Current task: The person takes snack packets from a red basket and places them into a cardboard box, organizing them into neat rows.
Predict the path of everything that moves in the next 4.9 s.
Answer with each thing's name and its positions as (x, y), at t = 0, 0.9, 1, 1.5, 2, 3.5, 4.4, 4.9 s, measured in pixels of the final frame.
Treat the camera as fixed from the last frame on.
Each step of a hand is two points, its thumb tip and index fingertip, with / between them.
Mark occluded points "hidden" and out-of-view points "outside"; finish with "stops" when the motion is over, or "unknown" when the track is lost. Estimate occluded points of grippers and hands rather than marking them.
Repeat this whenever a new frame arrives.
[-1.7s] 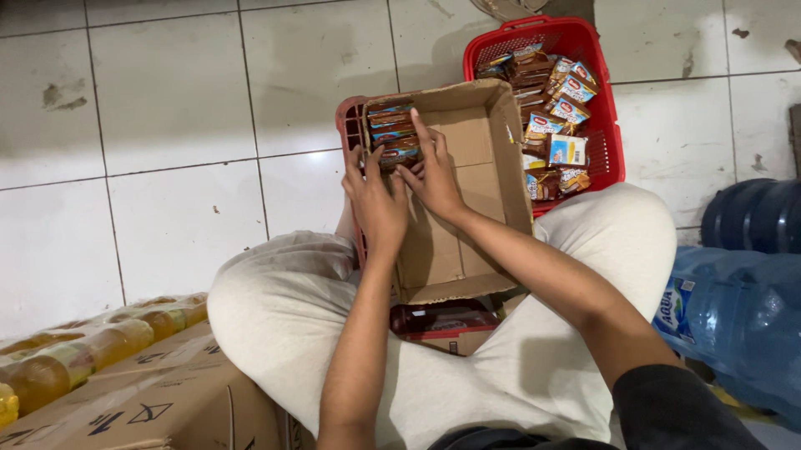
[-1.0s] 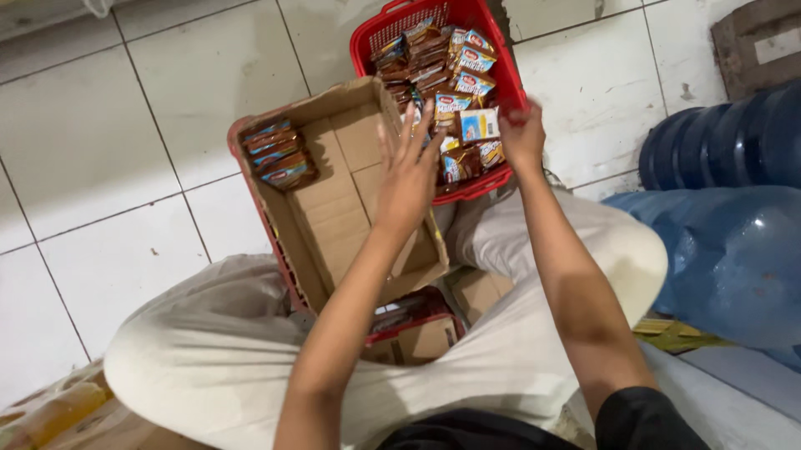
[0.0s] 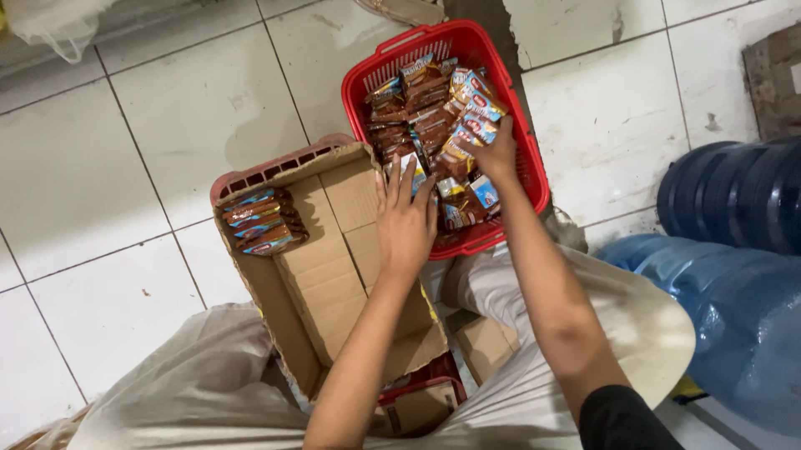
bunch of brown and blue snack packets: (473, 125) (481, 200) (479, 197) (397, 161) (354, 178) (221, 304) (219, 294) (242, 287)
brown and blue snack packet: (484, 193) (484, 193) (484, 193) (484, 193) (490, 212) (329, 272) (292, 294) (216, 361)
left hand: (430, 200)/(430, 178) (490, 224)/(457, 176) (489, 218)/(456, 173) (419, 183)/(376, 158) (379, 191)/(330, 167) (254, 298)/(222, 274) (255, 286)/(229, 261) (270, 277)/(252, 251)
right hand: (455, 140)/(499, 113) (469, 200)/(478, 147) (474, 186)/(487, 137) (487, 225)/(471, 173) (496, 227)/(482, 177) (337, 226)/(366, 189) (333, 228)/(337, 179) (325, 273)/(315, 266)

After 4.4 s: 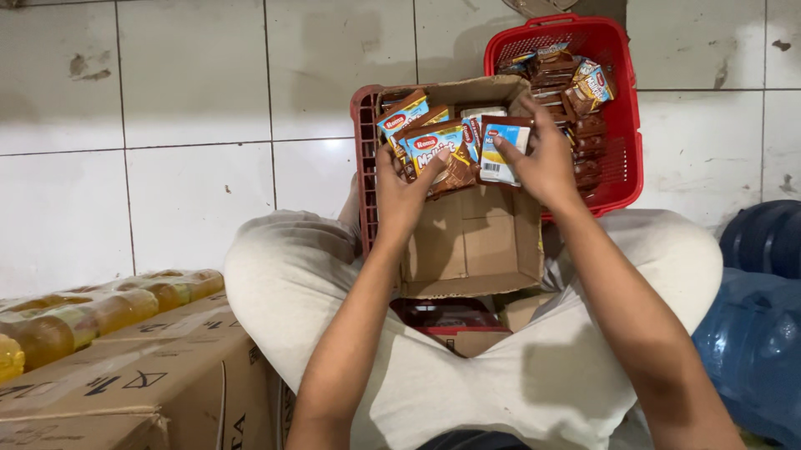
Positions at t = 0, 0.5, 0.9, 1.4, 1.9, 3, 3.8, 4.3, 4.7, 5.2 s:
bunch of brown and blue snack packets: (425, 144) (447, 142) (434, 138) (397, 132) (359, 134) (365, 132) (368, 139) (369, 134) (366, 133) (363, 129)
brown and blue snack packet: (504, 151) (519, 132) (494, 153) (507, 140) (441, 154) (424, 139) (417, 149) stops
left hand: (442, 154)/(410, 136) (460, 149)/(430, 135) (458, 150)/(433, 136) (415, 145)/(382, 126) (362, 133)/(351, 133) (363, 134)/(357, 134) (367, 140)/(358, 139) (368, 138)/(358, 136) (367, 135)/(357, 133) (362, 133)/(355, 134)
right hand: (499, 138)/(525, 95) (523, 149)/(528, 136) (490, 184)/(500, 171) (508, 151)/(519, 135) (454, 167)/(445, 145) (414, 157)/(432, 118) (443, 215)/(455, 177) (453, 199)/(459, 169) (450, 197)/(452, 174) (404, 165)/(445, 99)

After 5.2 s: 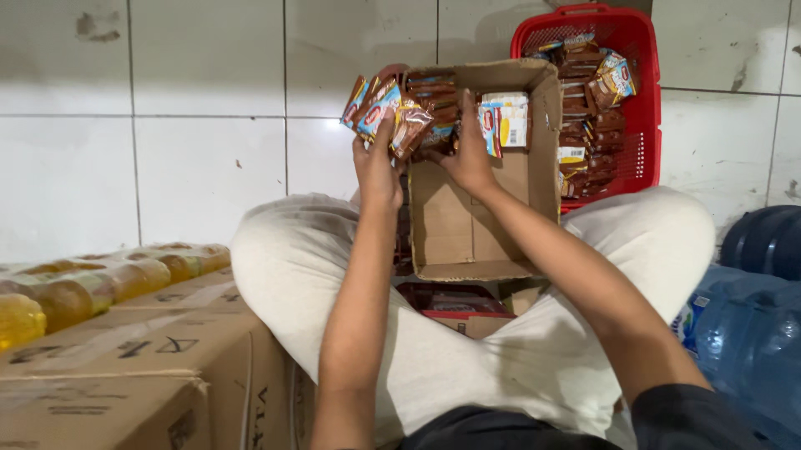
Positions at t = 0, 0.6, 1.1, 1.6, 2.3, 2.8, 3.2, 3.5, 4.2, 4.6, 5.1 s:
bunch of brown and blue snack packets: (386, 115) (385, 110) (415, 111) (365, 125) (382, 127) (396, 131) (430, 128) (476, 136) (563, 193) (601, 205) (637, 202)
red-edged blue snack packet: (489, 130) (489, 130) (489, 130) (489, 130) (470, 126) (490, 137) (500, 154) (550, 175) (692, 220) (720, 222) (746, 228)
brown and blue snack packet: hidden hidden (446, 140) (446, 144) (436, 155) stops
left hand: (386, 119)/(376, 120) (396, 115)/(377, 111) (417, 125)/(408, 109) (354, 128)/(357, 125) (372, 131)/(373, 132) (388, 136)/(385, 133) (435, 143)/(418, 127) (477, 148)/(461, 130) (564, 200)/(551, 189) (601, 214)/(586, 194) (661, 226)/(633, 194)
right hand: (422, 154)/(470, 89) (437, 150)/(488, 90) (458, 147)/(465, 118) (448, 154)/(460, 147) (440, 167)/(456, 129) (485, 160)/(496, 141) (487, 165)/(510, 145) (518, 187)/(538, 170) (674, 206)/(659, 197) (669, 210)/(658, 199) (678, 216)/(670, 208)

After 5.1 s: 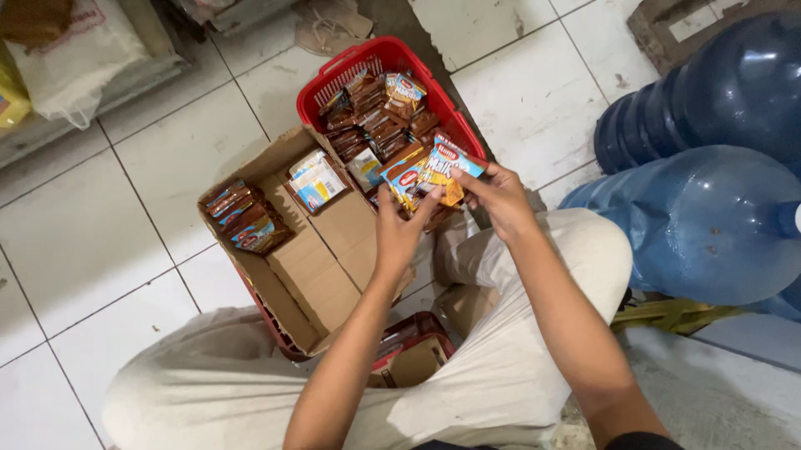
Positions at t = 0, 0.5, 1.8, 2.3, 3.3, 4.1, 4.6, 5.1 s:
bunch of brown and blue snack packets: (413, 181) (328, 221) (172, 268) (183, 264) (160, 266) (181, 268) (194, 261) (246, 258)
red-edged blue snack packet: (451, 171) (382, 197) (273, 227) (270, 221) hidden (222, 243) stops
brown and blue snack packet: hidden hidden hidden hidden (244, 229) (279, 226) stops
left hand: (436, 191)/(413, 175) (361, 233)/(334, 199) (206, 256)/(210, 252) (217, 251)/(218, 245) (213, 248)/(216, 233) (202, 251)/(219, 244) (230, 246)/(227, 238) (249, 255)/(217, 236)
right hand: (458, 170)/(456, 165) (398, 178)/(397, 192) (283, 232)/(295, 210) (282, 229)/(284, 208) (258, 230)/(263, 219) (279, 237)/(284, 207) (265, 221)/(269, 216) (289, 244)/(294, 222)

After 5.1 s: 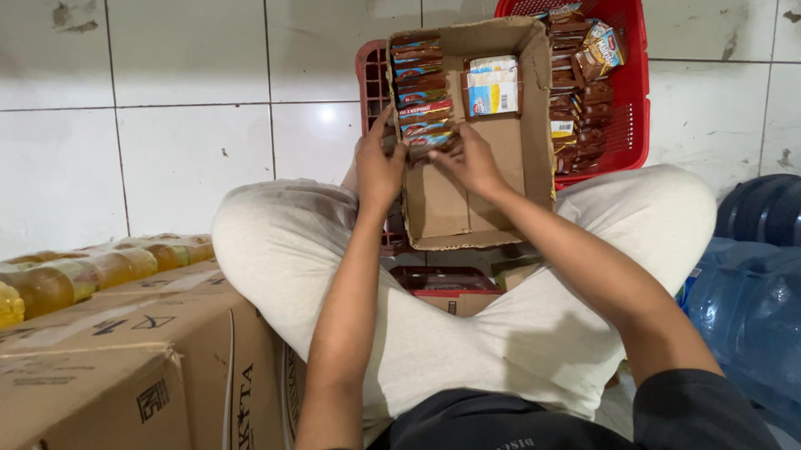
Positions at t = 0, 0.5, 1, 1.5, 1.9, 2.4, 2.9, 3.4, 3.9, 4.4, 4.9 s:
brown snack packet with white back: (492, 93) (492, 93) (486, 91) (470, 118) (582, 146) (580, 174) (594, 171) (601, 167) (617, 160) (650, 141) (643, 145)
brown snack packet with white back: (492, 67) (492, 67) (491, 66) (513, 101) (542, 146) (544, 165) (546, 176) (550, 172) (560, 155) (571, 152) (572, 156)
left hand: (405, 142)/(388, 106) (412, 148)/(393, 107) (428, 153)/(406, 94) (453, 153)/(443, 100) (506, 158)/(491, 115) (523, 169)/(520, 143) (521, 173)/(517, 154) (519, 176)/(517, 169) (518, 169)/(517, 156) (513, 156)/(521, 132) (522, 163)/(525, 136)
right hand: (433, 152)/(447, 133) (429, 153)/(449, 118) (493, 114)/(482, 68) (470, 140)/(478, 93) (543, 148)/(542, 124) (557, 164)/(549, 156) (573, 159)/(559, 158) (579, 158)/(566, 155) (595, 155)/(583, 151) (634, 154)/(618, 139) (611, 165)/(643, 122)

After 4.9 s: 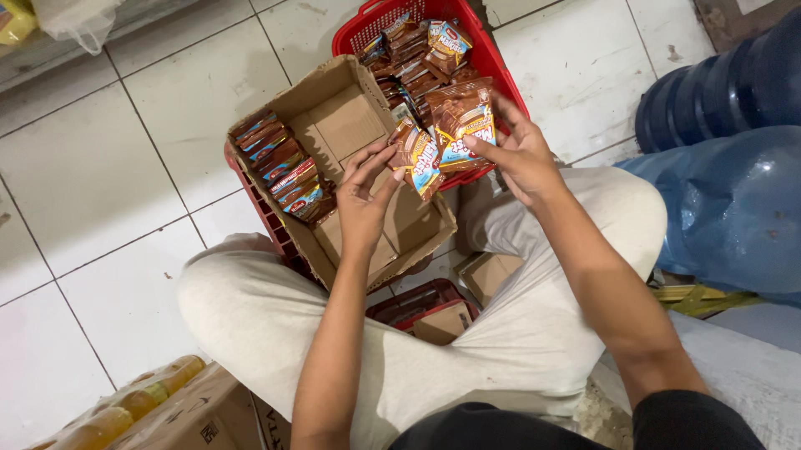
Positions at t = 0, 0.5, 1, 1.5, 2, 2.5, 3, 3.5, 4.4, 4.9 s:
open cardboard box: (340, 172) (340, 172) (340, 172) (340, 172) (340, 172) (340, 172) (340, 172) (343, 157) (351, 153) (353, 148)
brown snack packet with white back: (464, 125) (455, 144) (447, 149) (451, 161) (437, 136) (332, 207) (296, 203) (300, 190) (310, 180) (315, 196)
brown snack packet with white back: (417, 159) (405, 155) (402, 157) (434, 197) (376, 165) (246, 191) (246, 186) (259, 187) (261, 195) (284, 171)
left hand: (400, 175)/(391, 150) (402, 175)/(373, 139) (411, 180)/(387, 146) (419, 183)/(413, 162) (367, 176)/(361, 164) (226, 202)/(241, 186) (226, 198)/(238, 183) (238, 196)/(257, 182) (237, 202)/(254, 187) (259, 184)/(271, 173)
right hand: (469, 144)/(480, 93) (462, 146)/(453, 136) (459, 145)/(446, 141) (456, 155)/(446, 150) (462, 128)/(454, 117) (362, 203)/(349, 190) (325, 198)/(323, 155) (327, 196)/(326, 146) (337, 192)/(334, 136) (362, 150)/(352, 118)

